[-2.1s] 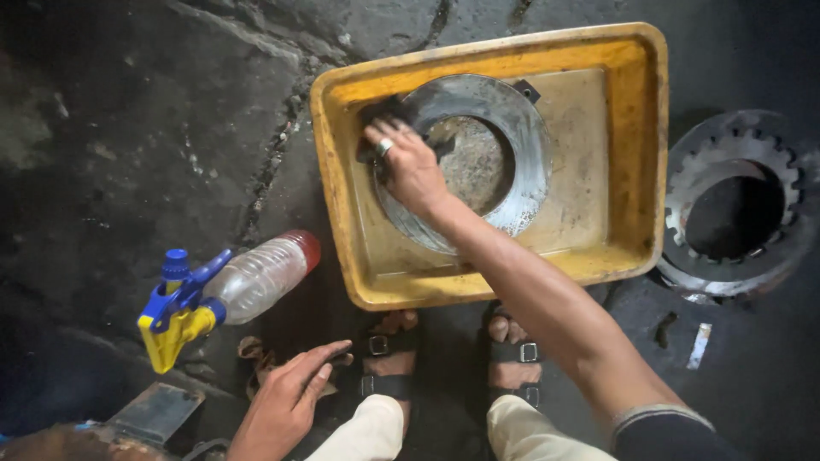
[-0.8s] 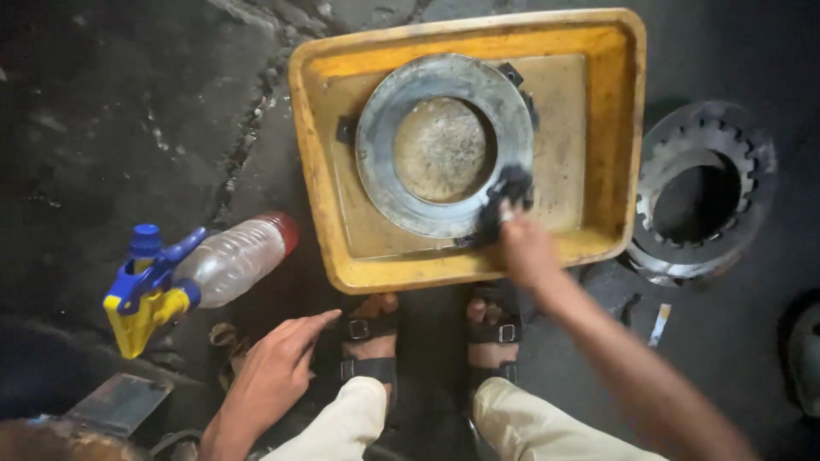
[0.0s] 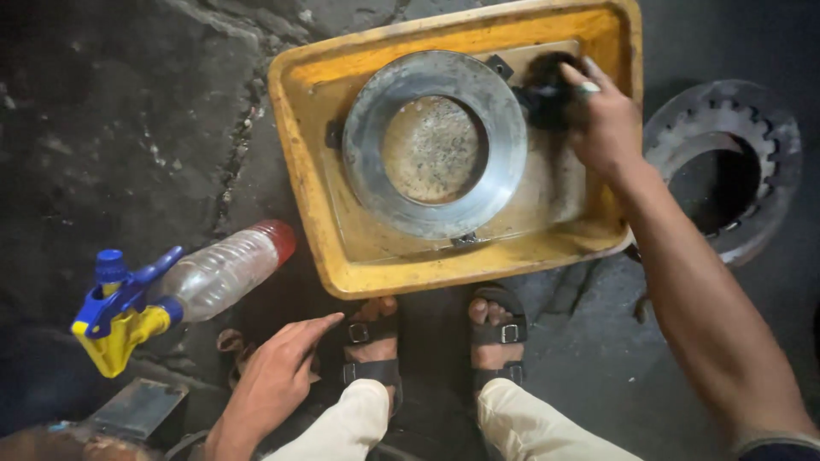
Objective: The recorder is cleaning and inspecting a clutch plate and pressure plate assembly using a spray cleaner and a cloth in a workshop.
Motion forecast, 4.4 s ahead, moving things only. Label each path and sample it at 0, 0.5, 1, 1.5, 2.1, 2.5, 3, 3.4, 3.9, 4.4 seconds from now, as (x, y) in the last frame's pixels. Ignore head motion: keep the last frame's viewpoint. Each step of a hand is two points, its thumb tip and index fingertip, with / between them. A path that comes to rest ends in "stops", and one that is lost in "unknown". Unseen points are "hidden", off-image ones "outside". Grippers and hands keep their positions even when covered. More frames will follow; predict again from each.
black cleaning cloth: (548, 92) (566, 90) (519, 113) (441, 242) (539, 208) (435, 240) (513, 198) (399, 235) (523, 146) (478, 237)
left hand: (311, 359)/(334, 317) (309, 357)/(337, 319) (300, 362)/(337, 321) (318, 358)/(344, 319) (307, 367)/(340, 323) (309, 361)/(348, 323) (329, 352)/(362, 317) (331, 355)/(367, 329) (336, 345)/(367, 315) (394, 303)/(397, 265)
right hand: (581, 106)/(570, 66) (573, 82)/(585, 69) (513, 121)/(516, 94) (445, 262)/(434, 249) (551, 228)/(542, 211) (430, 244)/(422, 228) (518, 204)/(504, 194) (402, 253)/(386, 229) (534, 159)/(524, 140) (483, 251)/(477, 228)

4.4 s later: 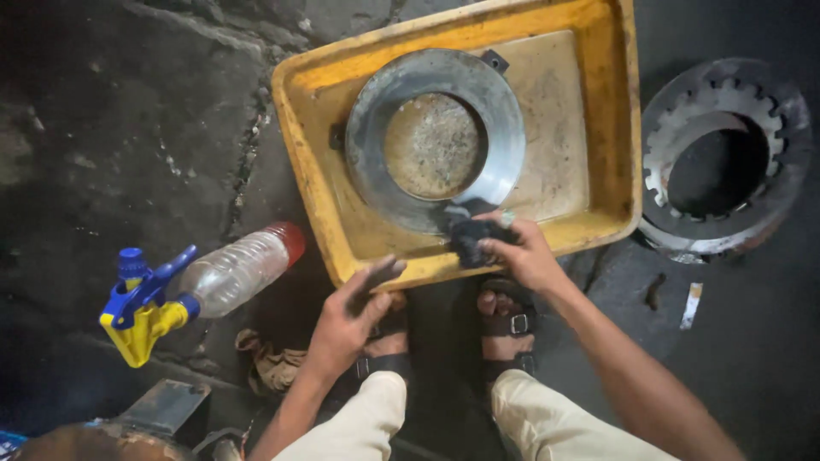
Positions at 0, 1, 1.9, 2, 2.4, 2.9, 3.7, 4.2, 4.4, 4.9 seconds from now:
metal pressure plate ring with three lugs: (434, 141) (434, 141) (472, 176) (455, 158) (385, 143) (373, 153) (366, 145) (391, 142) (391, 136) (408, 136)
black cleaning cloth: (475, 232) (567, 196) (657, 193) (651, 186) (535, 175) stops
spray bottle with blue and yellow trigger: (208, 286) (208, 286) (208, 286) (208, 286) (208, 286) (208, 286) (98, 239) (698, 133) (613, 183) (534, 191)
left hand: (393, 299)/(394, 262) (468, 228)/(466, 171) (481, 232)/(463, 197) (466, 205)/(450, 166) (333, 113)/(364, 136) (289, 189)/(326, 178) (288, 210)/(303, 172) (332, 109)/(367, 135) (348, 97)/(372, 113) (380, 89)/(396, 110)
right hand: (482, 245)/(475, 223) (577, 207)/(576, 189) (669, 211)/(665, 177) (659, 202)/(656, 168) (552, 172)/(554, 130) (230, 332)/(156, 230) (84, 276)/outside (768, 158)/(727, 59) (600, 181)/(562, 129) (502, 195)/(490, 186)

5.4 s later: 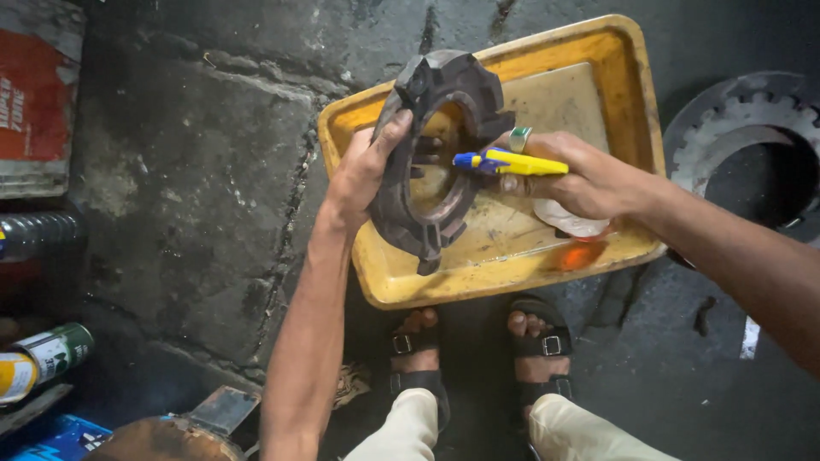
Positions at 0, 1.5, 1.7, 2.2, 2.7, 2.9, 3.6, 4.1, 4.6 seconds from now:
spray bottle with blue and yellow trigger: (555, 192) (552, 198) (553, 206) (545, 219) (537, 228) (536, 230) (556, 191) (559, 188) (549, 185)
left hand: (403, 115)/(426, 127) (406, 117)/(431, 127) (406, 115)/(430, 125) (402, 115)/(429, 123) (398, 112)/(425, 115) (397, 110)/(424, 106) (402, 113)/(429, 125) (400, 115)/(428, 112) (383, 107)/(428, 108)
right hand: (503, 186)/(499, 175) (497, 193)/(491, 189) (496, 204)/(490, 197) (496, 223)/(491, 204) (492, 239)/(493, 226) (497, 248)/(493, 228) (508, 182)/(509, 156) (508, 169)/(520, 157) (519, 163)/(518, 153)

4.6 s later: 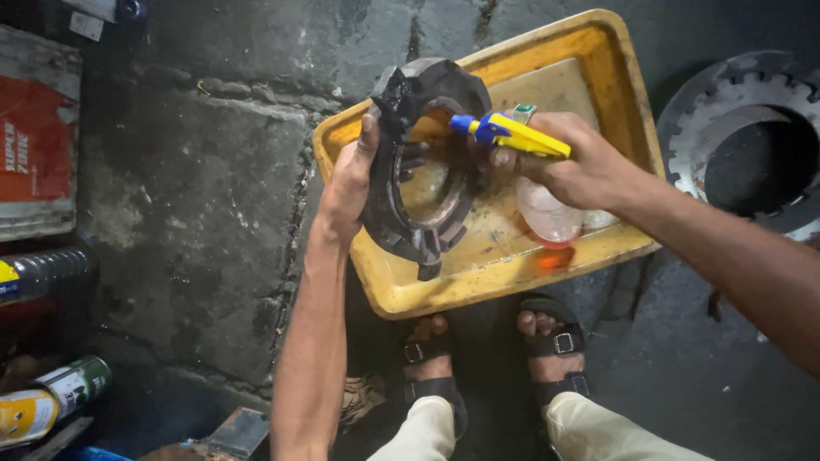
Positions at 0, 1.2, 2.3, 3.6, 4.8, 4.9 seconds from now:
spray bottle with blue and yellow trigger: (542, 183) (554, 177) (569, 165) (633, 165) (627, 228) (623, 239)
right hand: (508, 164)/(507, 154) (496, 141)/(513, 141) (498, 118)/(515, 120) (564, 134)/(566, 130) (592, 180)/(593, 175) (593, 188)/(598, 181)

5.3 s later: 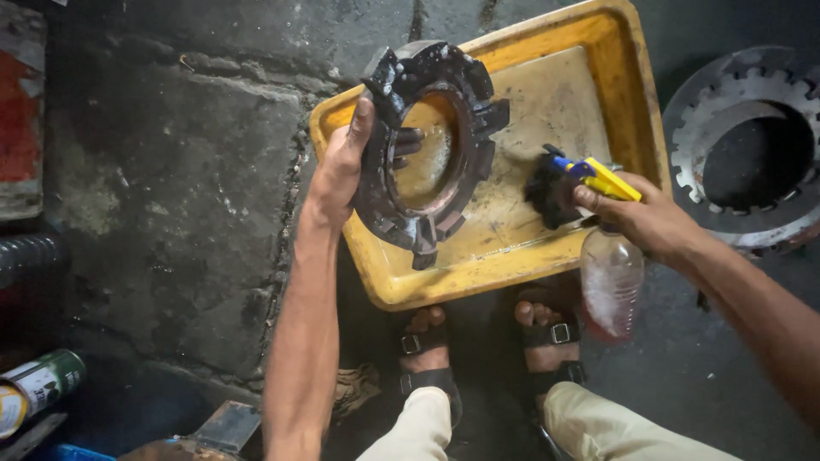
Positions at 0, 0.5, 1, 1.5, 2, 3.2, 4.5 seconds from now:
spray bottle with blue and yellow trigger: (610, 243) (605, 250) (602, 261) (592, 271) (585, 293) (566, 296) (558, 287)
right hand: (578, 197)/(582, 197) (577, 198)/(580, 201) (571, 217)/(575, 221) (557, 230)/(556, 233) (544, 269)/(538, 261) (515, 283)/(517, 283) (505, 273)/(520, 277)

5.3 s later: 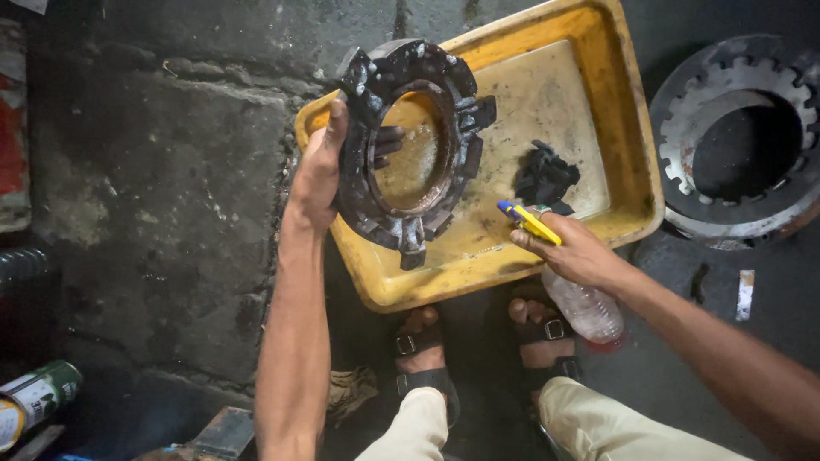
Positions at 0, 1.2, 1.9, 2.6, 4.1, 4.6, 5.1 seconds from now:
metal pressure plate ring with three lugs: (409, 149) (409, 147) (405, 156) (415, 185) (460, 169) stops
black cleaning cloth: (546, 177) (546, 177) (546, 177) (546, 177) (546, 177) (582, 168) (573, 166)
spray bottle with blue and yellow trigger: (569, 275) (576, 258) (581, 256) (638, 250) hidden (772, 432) (772, 432)
left hand: (335, 107)/(387, 108) (336, 107)/(389, 107) (320, 131)/(373, 120) (332, 213)/(364, 188) (531, 222)/(554, 224) (606, 184)/(635, 146) (621, 171)/(629, 162)
right hand: (516, 237)/(534, 245) (533, 208)/(543, 220) (535, 213)/(539, 226) (634, 203)/(608, 199) unknown

